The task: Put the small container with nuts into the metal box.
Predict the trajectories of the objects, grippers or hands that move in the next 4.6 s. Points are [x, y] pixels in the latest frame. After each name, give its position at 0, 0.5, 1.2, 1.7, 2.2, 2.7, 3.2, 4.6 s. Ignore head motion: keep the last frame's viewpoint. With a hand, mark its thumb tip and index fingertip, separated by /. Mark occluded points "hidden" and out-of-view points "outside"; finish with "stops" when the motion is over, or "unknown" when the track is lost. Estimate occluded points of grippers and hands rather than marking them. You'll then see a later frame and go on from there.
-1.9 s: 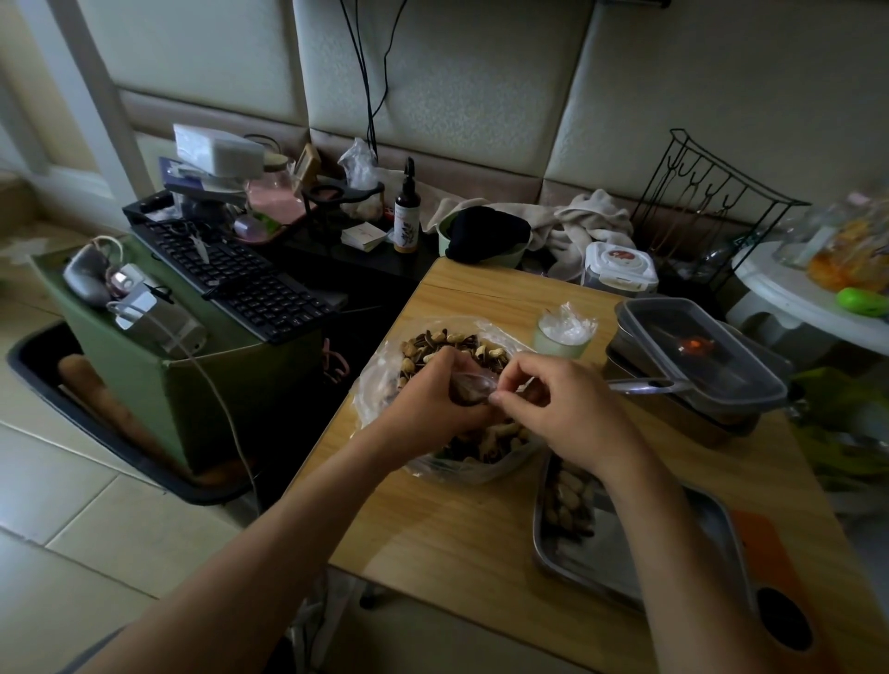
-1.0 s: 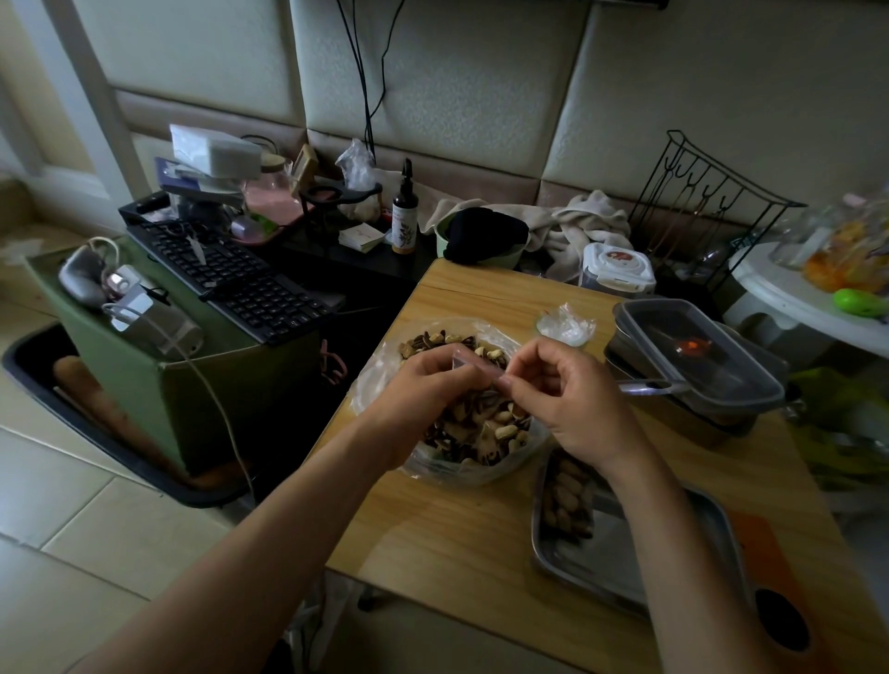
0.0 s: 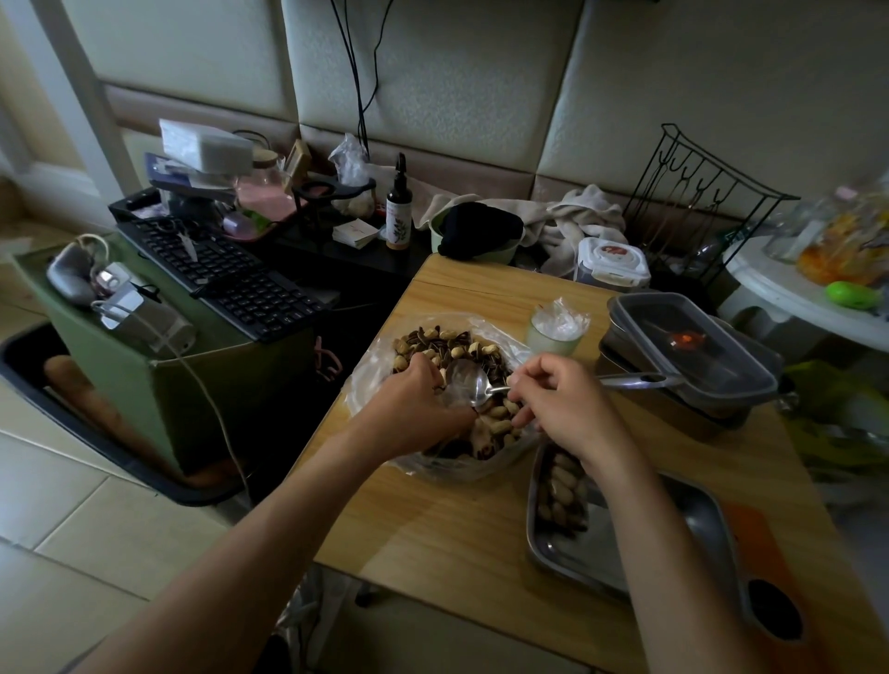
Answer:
small clear bag filled with nuts: [468, 395] [476, 386] [471, 399] [470, 396] [468, 377] [478, 395] [480, 385] [476, 375]
left hand: [476, 410]/[444, 377] [477, 382]/[465, 360] [461, 390]/[436, 382] [459, 383]/[443, 379] [469, 366]/[462, 338] [459, 392]/[459, 373] [477, 371]/[472, 357] [470, 344]/[480, 349]
right hand: [515, 373]/[510, 383] [507, 361]/[499, 371] [525, 381]/[505, 373] [495, 375]/[479, 363] [495, 369]/[496, 367] [500, 374]/[499, 371] [503, 364]/[499, 370] [494, 363]/[489, 367]

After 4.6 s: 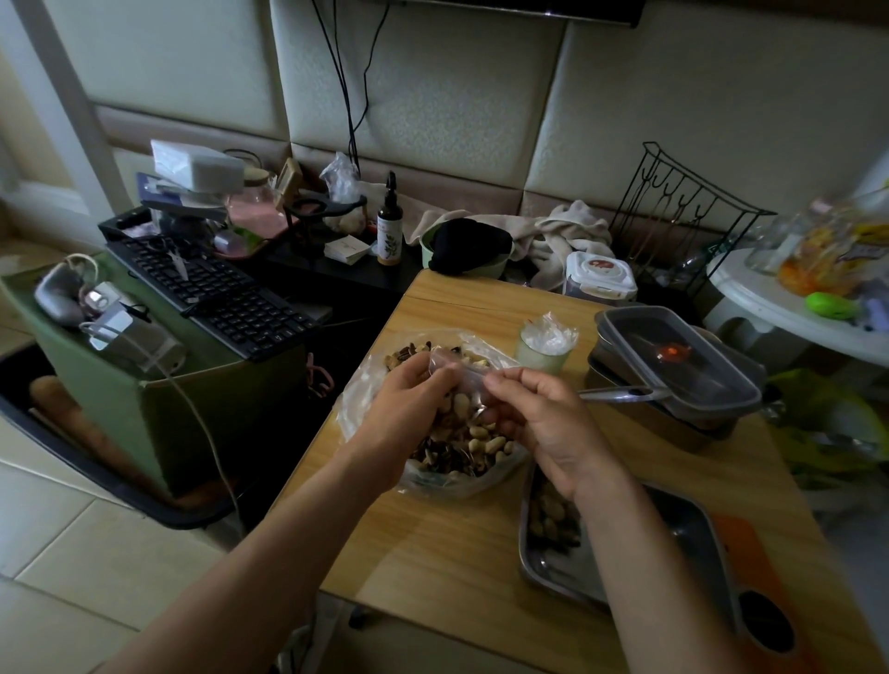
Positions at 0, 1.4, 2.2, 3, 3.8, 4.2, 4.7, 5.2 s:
left hand: [460, 361]/[470, 366] [470, 372]/[475, 379] [470, 373]/[477, 380] [468, 365]/[475, 381] [475, 369]/[476, 383] [472, 368]/[477, 377] [477, 372]/[481, 381] [473, 366]/[474, 379]

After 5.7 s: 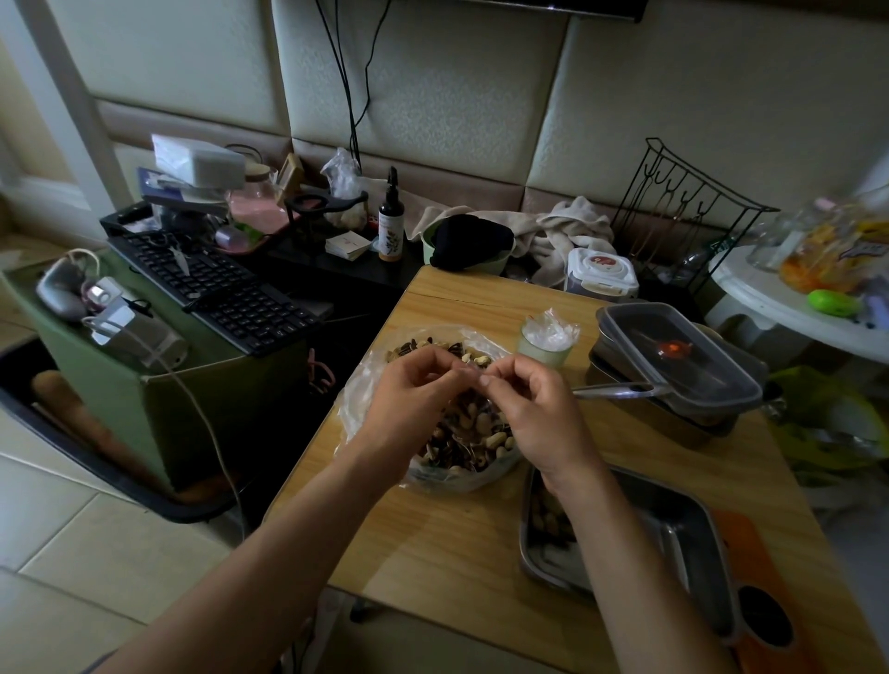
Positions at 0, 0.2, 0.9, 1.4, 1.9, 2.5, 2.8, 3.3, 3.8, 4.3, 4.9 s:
small clear bag filled with nuts: [475, 402] [477, 402] [474, 400] [517, 413] [599, 488] [636, 537] [635, 529] [620, 524] [599, 506] stops
left hand: [474, 367]/[472, 379] [477, 369]/[480, 382] [463, 359]/[461, 368] [517, 417]/[516, 372] [572, 461]/[563, 448] [540, 477]/[547, 438] [538, 474]/[549, 437] [538, 478]/[550, 437] [468, 399]/[480, 388] [419, 367]/[437, 361] [442, 367]/[455, 357]
right hand: [481, 373]/[479, 384] [480, 374]/[483, 387] [481, 371]/[481, 386] [533, 373]/[524, 374] [560, 496]/[567, 450] [606, 547]/[616, 493] [608, 529]/[608, 489] [590, 523]/[591, 484] [566, 368]/[567, 349] [564, 334]/[568, 314] [564, 355]/[572, 327]

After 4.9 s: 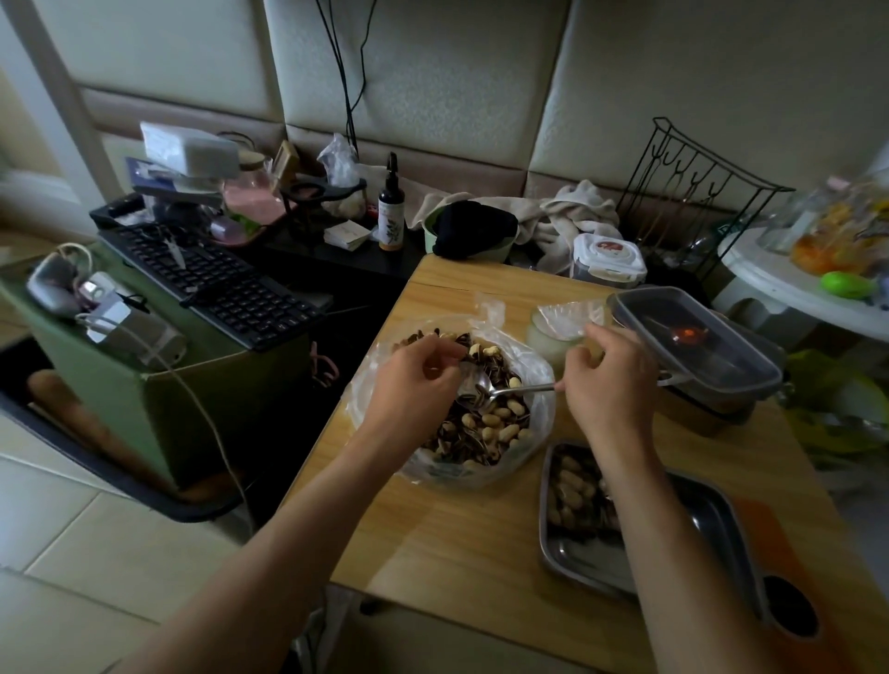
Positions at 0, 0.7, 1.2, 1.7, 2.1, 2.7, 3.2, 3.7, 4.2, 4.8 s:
small clear plastic bag: [572, 321] [483, 368] [479, 373] [462, 372] [449, 357] [455, 371] [462, 379] [476, 389] [467, 381] [457, 391]
left hand: [453, 359]/[467, 348] [469, 370]/[458, 356] [459, 388]/[457, 388] [454, 367]/[450, 377] [455, 357]/[452, 374] [453, 369]/[452, 379] [457, 367]/[456, 385] [491, 419]/[492, 347] [489, 398]/[463, 361] [480, 412]/[454, 392]
right hand: [579, 344]/[585, 315] [523, 330]/[514, 359] [518, 354]/[513, 351] [481, 345]/[481, 354] [457, 374]/[453, 361] [465, 374]/[465, 372] [465, 384]/[460, 381] [487, 371]/[473, 385] [486, 356]/[478, 369] [467, 401]/[456, 386]

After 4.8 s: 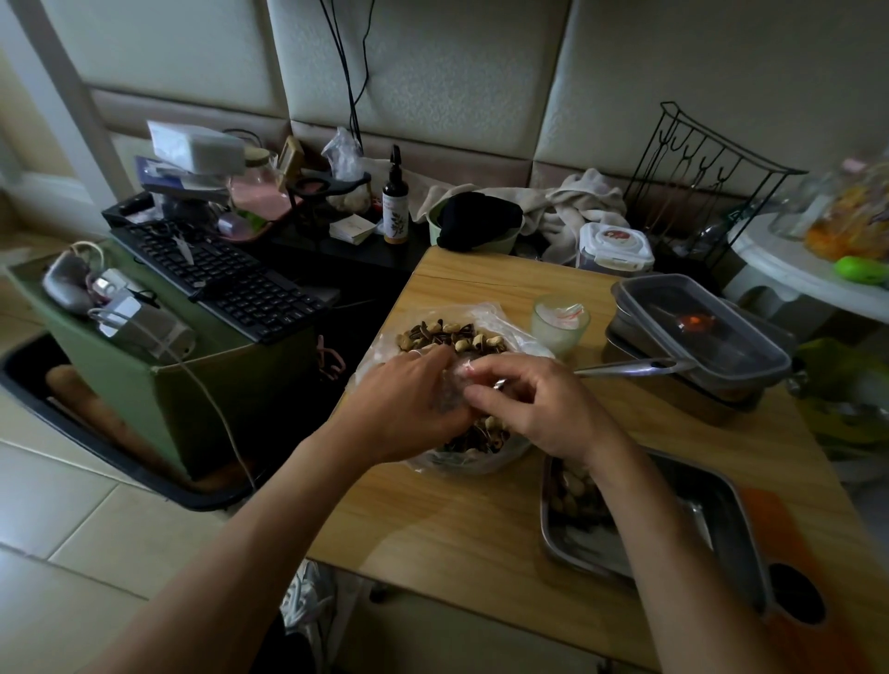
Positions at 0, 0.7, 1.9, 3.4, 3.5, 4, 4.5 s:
small clear plastic bag: [460, 381] [468, 382] [395, 355] [418, 315] [416, 315] [396, 333] [444, 367]
long metal spoon: [583, 371] [583, 371] [571, 368] [541, 343] [548, 344] [561, 351] [587, 347]
left hand: [481, 400]/[457, 381] [492, 395]/[468, 388] [402, 354]/[393, 387] [451, 309]/[449, 334] [451, 312]/[451, 333] [419, 326]/[402, 324] [469, 397]/[435, 351]
right hand: [468, 390]/[458, 375] [504, 377]/[493, 380] [570, 341]/[568, 351] [544, 317]/[539, 323] [558, 318]/[549, 327] [580, 331]/[558, 340] [621, 327]/[596, 334]

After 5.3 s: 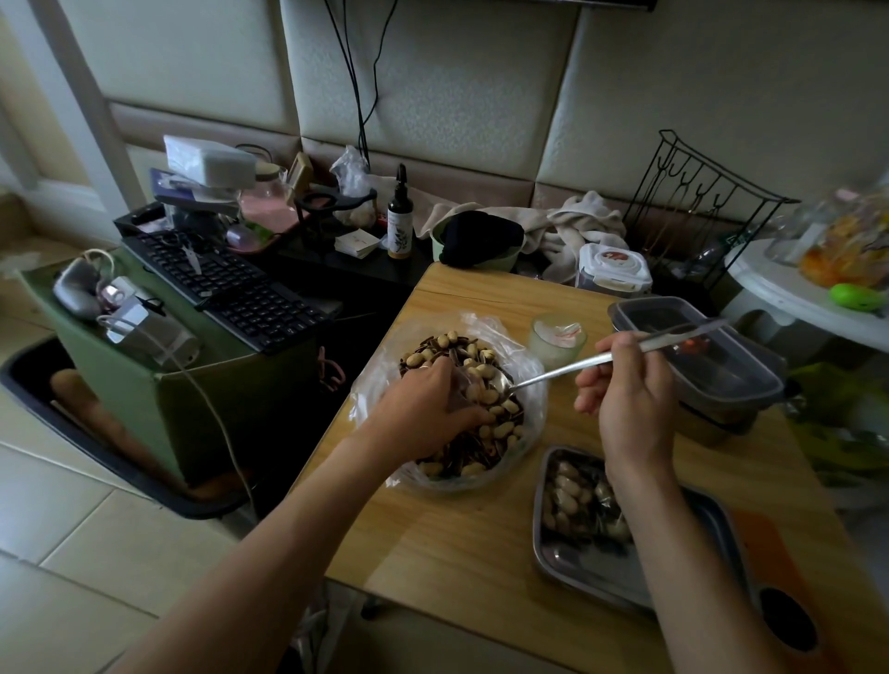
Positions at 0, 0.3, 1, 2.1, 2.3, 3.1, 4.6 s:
small clear plastic bag: [464, 388] [469, 386] [453, 374] [456, 367] [425, 359] [432, 384] [471, 381]
long metal spoon: [590, 361] [597, 348] [534, 351] [566, 335] [624, 343] [568, 374] [600, 353]
left hand: [488, 410]/[460, 382] [498, 405]/[461, 393] [494, 387]/[467, 369] [490, 380]/[465, 363] [454, 350]/[434, 343] [446, 392]/[420, 366] [489, 392]/[461, 380]
right hand: [625, 334]/[596, 349] [624, 321]/[594, 333] [550, 344]/[527, 336] [588, 325]/[564, 320] [656, 320]/[628, 331] [590, 347]/[576, 356] [630, 328]/[603, 339]

